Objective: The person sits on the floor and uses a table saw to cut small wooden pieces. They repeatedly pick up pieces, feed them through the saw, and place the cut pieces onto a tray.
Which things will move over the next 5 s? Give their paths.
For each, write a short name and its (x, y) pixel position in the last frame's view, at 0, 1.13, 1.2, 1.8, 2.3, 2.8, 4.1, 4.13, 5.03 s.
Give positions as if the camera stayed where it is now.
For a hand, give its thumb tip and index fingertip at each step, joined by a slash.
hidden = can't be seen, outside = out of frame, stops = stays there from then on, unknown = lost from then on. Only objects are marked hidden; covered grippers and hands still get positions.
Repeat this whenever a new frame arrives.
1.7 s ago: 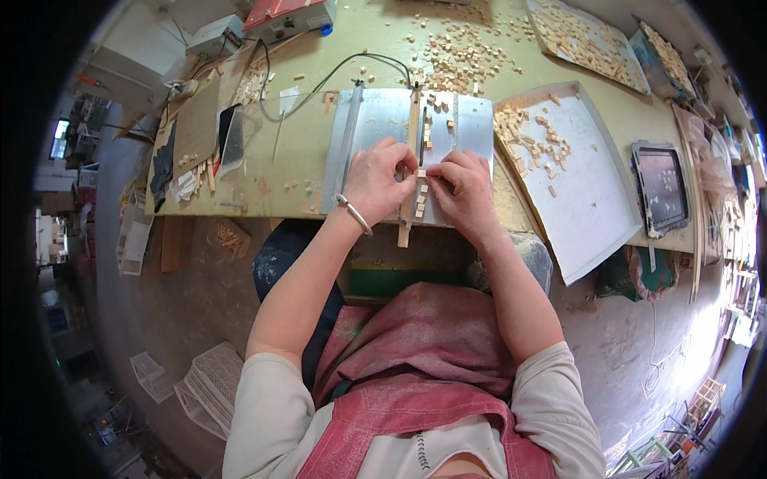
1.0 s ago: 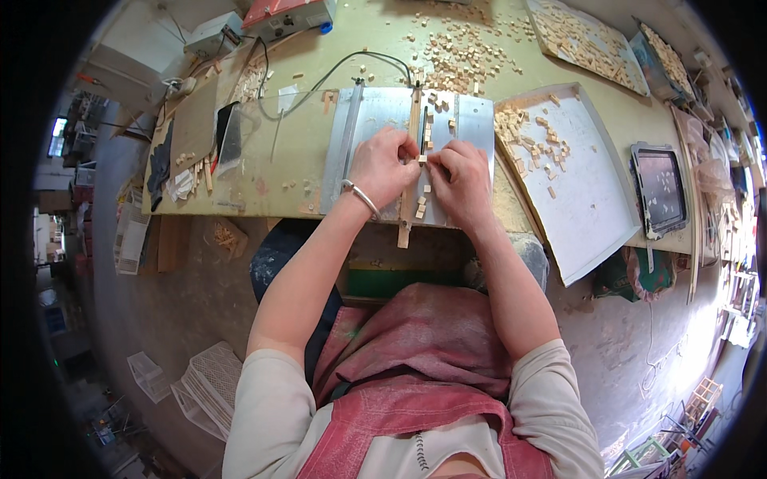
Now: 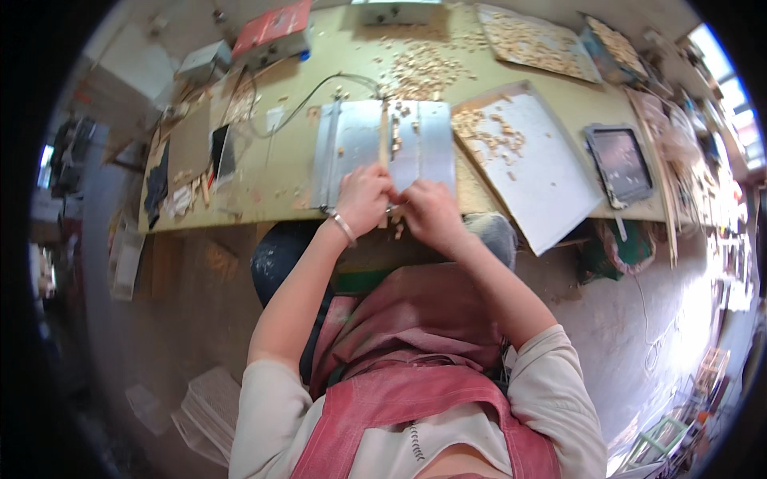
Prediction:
handful of small wood bits: hidden (509, 163) (507, 162) (502, 156) (498, 159) (503, 167) (517, 145) (517, 145) (516, 151)
left hand: (382, 191)/(389, 197) (273, 251)/(265, 234) (273, 251)/(265, 235) unknown
right hand: (408, 207)/(404, 205) (511, 165)/(511, 163) (509, 164)/(510, 160) (502, 161)/(502, 154) (501, 161)/(501, 158) (507, 172)/(507, 169) (519, 148)/(519, 143) (519, 148)/(519, 143) (521, 154)/(517, 151)

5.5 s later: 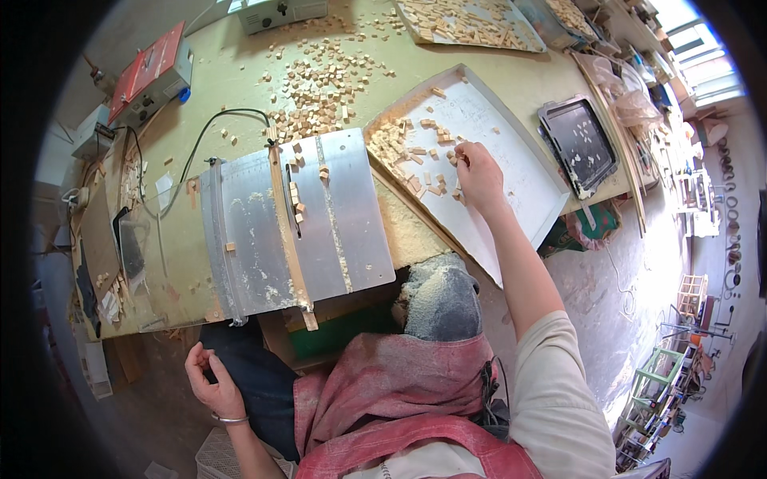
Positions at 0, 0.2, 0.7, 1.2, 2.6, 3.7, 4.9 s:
white metal tray with a few small wood pieces: (475, 164) (475, 164) (475, 164) (475, 164) (475, 164) (475, 164) (572, 174)
handful of small wood bits: (458, 154) (466, 153) (490, 165) (471, 150) (501, 231) hidden hidden
left hand: (210, 357)/(199, 344) (210, 358)/(200, 344) (211, 358)/(200, 344) (211, 357)/(202, 344) (203, 347)/(194, 337) (207, 338)/(200, 328) (211, 340)/(206, 332)
right hand: (461, 160)/(459, 153) (466, 158)/(465, 153) (496, 153)/(491, 152) (473, 150)/(471, 142) (528, 218)/(500, 206) (501, 248)/(512, 235) (562, 257)/(556, 247)

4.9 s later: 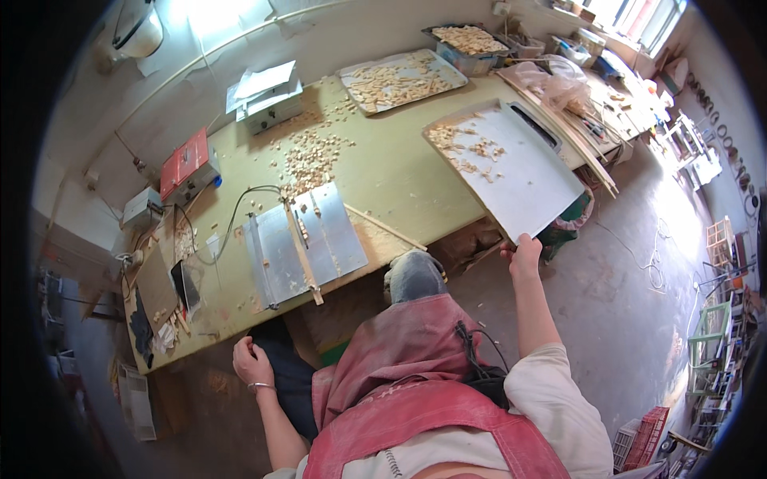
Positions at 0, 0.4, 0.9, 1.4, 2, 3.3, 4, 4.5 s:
white metal tray with a few small wood pieces: (506, 168) (539, 171) (524, 163) stops
long thin wooden stick: (386, 228) (386, 228) (386, 228) (386, 228) (385, 225) (336, 210) (342, 174) (397, 133)
left hand: (253, 346)/(250, 340) (256, 345)/(252, 340) (315, 365)/(315, 361) (298, 322)/(266, 314) (309, 312)/(283, 301) (314, 300)/(284, 290) (319, 293)/(286, 283) (315, 307)/(291, 294)
right hand: (521, 236)/(515, 230) (537, 214)/(528, 212) (512, 199)/(498, 203) (484, 223)/(481, 223) (418, 238)/(422, 233) (395, 203)/(395, 202) (404, 191)/(393, 180) (437, 158)/(433, 145)

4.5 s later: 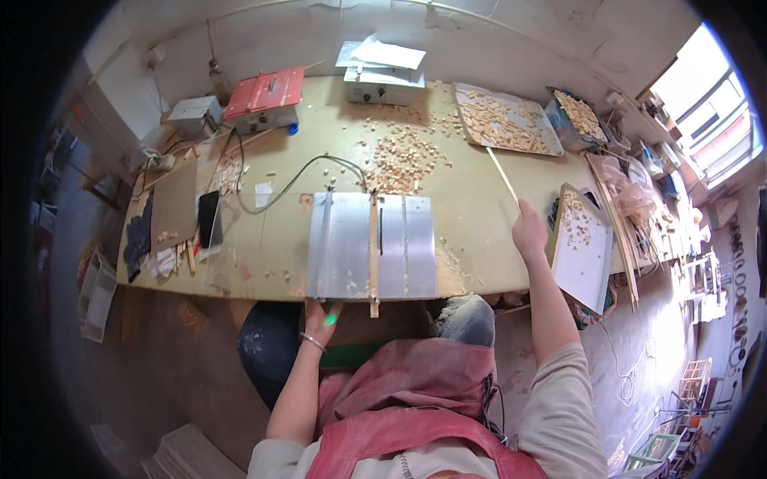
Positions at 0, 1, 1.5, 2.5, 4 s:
paper-lined tray full of wooden blocks: (506, 121) (506, 121) (501, 137) (474, 188) (472, 185)
long thin wooden stick: (506, 182) (459, 142) (449, 160) hidden (522, 259)
left hand: (341, 303)/(321, 281) (310, 356)/(308, 346) (319, 337)/(313, 326) (337, 295)/(318, 275) (330, 304)/(319, 288)
right hand: (522, 219)/(521, 204) (480, 157)/(478, 156) (480, 179)/(480, 180) (442, 252)/(441, 251) (445, 241)/(444, 236)

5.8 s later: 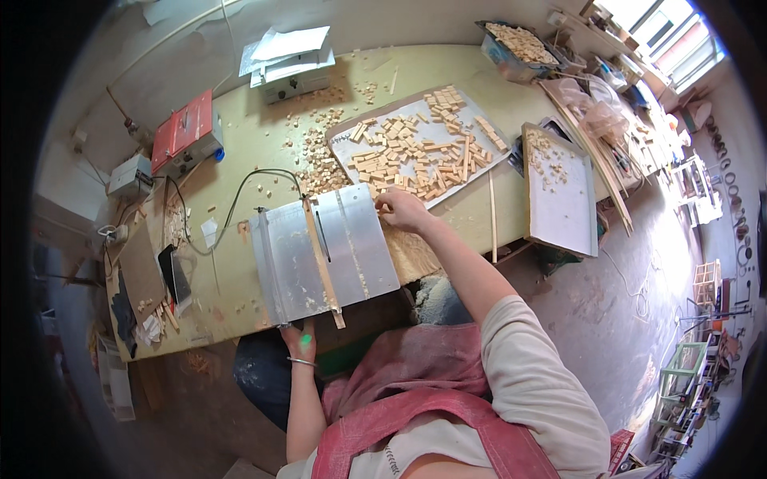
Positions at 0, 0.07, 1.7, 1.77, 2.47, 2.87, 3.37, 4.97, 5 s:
bunch of short wooden blocks: (382, 206) (382, 207) (399, 204) (398, 204) (398, 260) (347, 277) (342, 276) (343, 269) (341, 267)
left hand: (307, 314)/(292, 303) (307, 314)/(292, 303) (310, 317)/(293, 302) (310, 316)/(294, 303) (315, 313)/(294, 299) (322, 350)/(302, 330) (338, 299)/(323, 265) (315, 308)/(292, 298) (314, 308)/(292, 299)
right hand: (384, 215)/(380, 209) (383, 215)/(380, 210) (405, 215)/(401, 201) (405, 215)/(401, 201) (393, 268)/(394, 246) (352, 289)/(350, 255) (352, 307)/(352, 256) (354, 279)/(346, 266) (354, 279)/(346, 265)

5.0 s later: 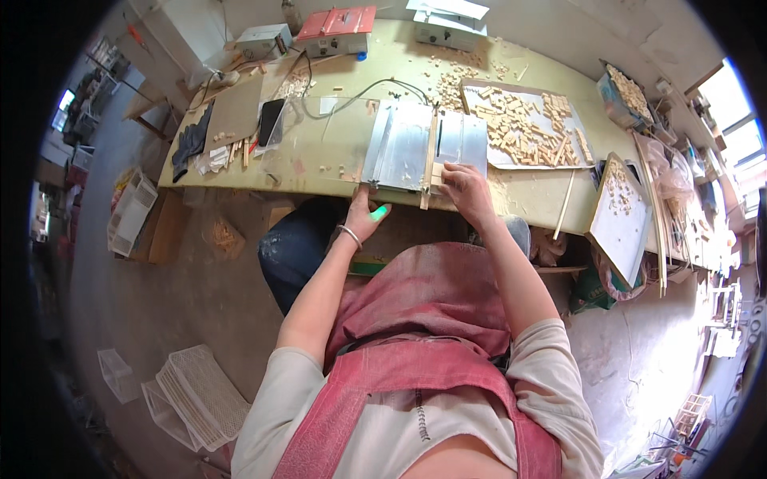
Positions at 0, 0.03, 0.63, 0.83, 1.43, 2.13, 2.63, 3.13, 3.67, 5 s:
bunch of short wooden blocks: (439, 175) (438, 172) (437, 166) (437, 163) (438, 159) (439, 150) (440, 141) (440, 176) (435, 174) (438, 147)
left hand: (389, 206)/(373, 187) (388, 205)/(373, 189) (397, 193)/(394, 187) (417, 174)/(416, 159) (430, 169)/(430, 153) (432, 158)/(431, 141) (434, 153)/(432, 137) (426, 189)/(426, 174) (429, 185)/(428, 164) (433, 158)/(431, 139)
right hand: (443, 187)/(443, 174) (444, 187)/(443, 173) (442, 179)/(443, 165) (442, 176)/(442, 163) (442, 172)/(443, 158) (444, 162)/(445, 150) (445, 152)/(446, 140) (444, 185)/(444, 171) (441, 187)/(442, 172) (443, 159)/(442, 149)

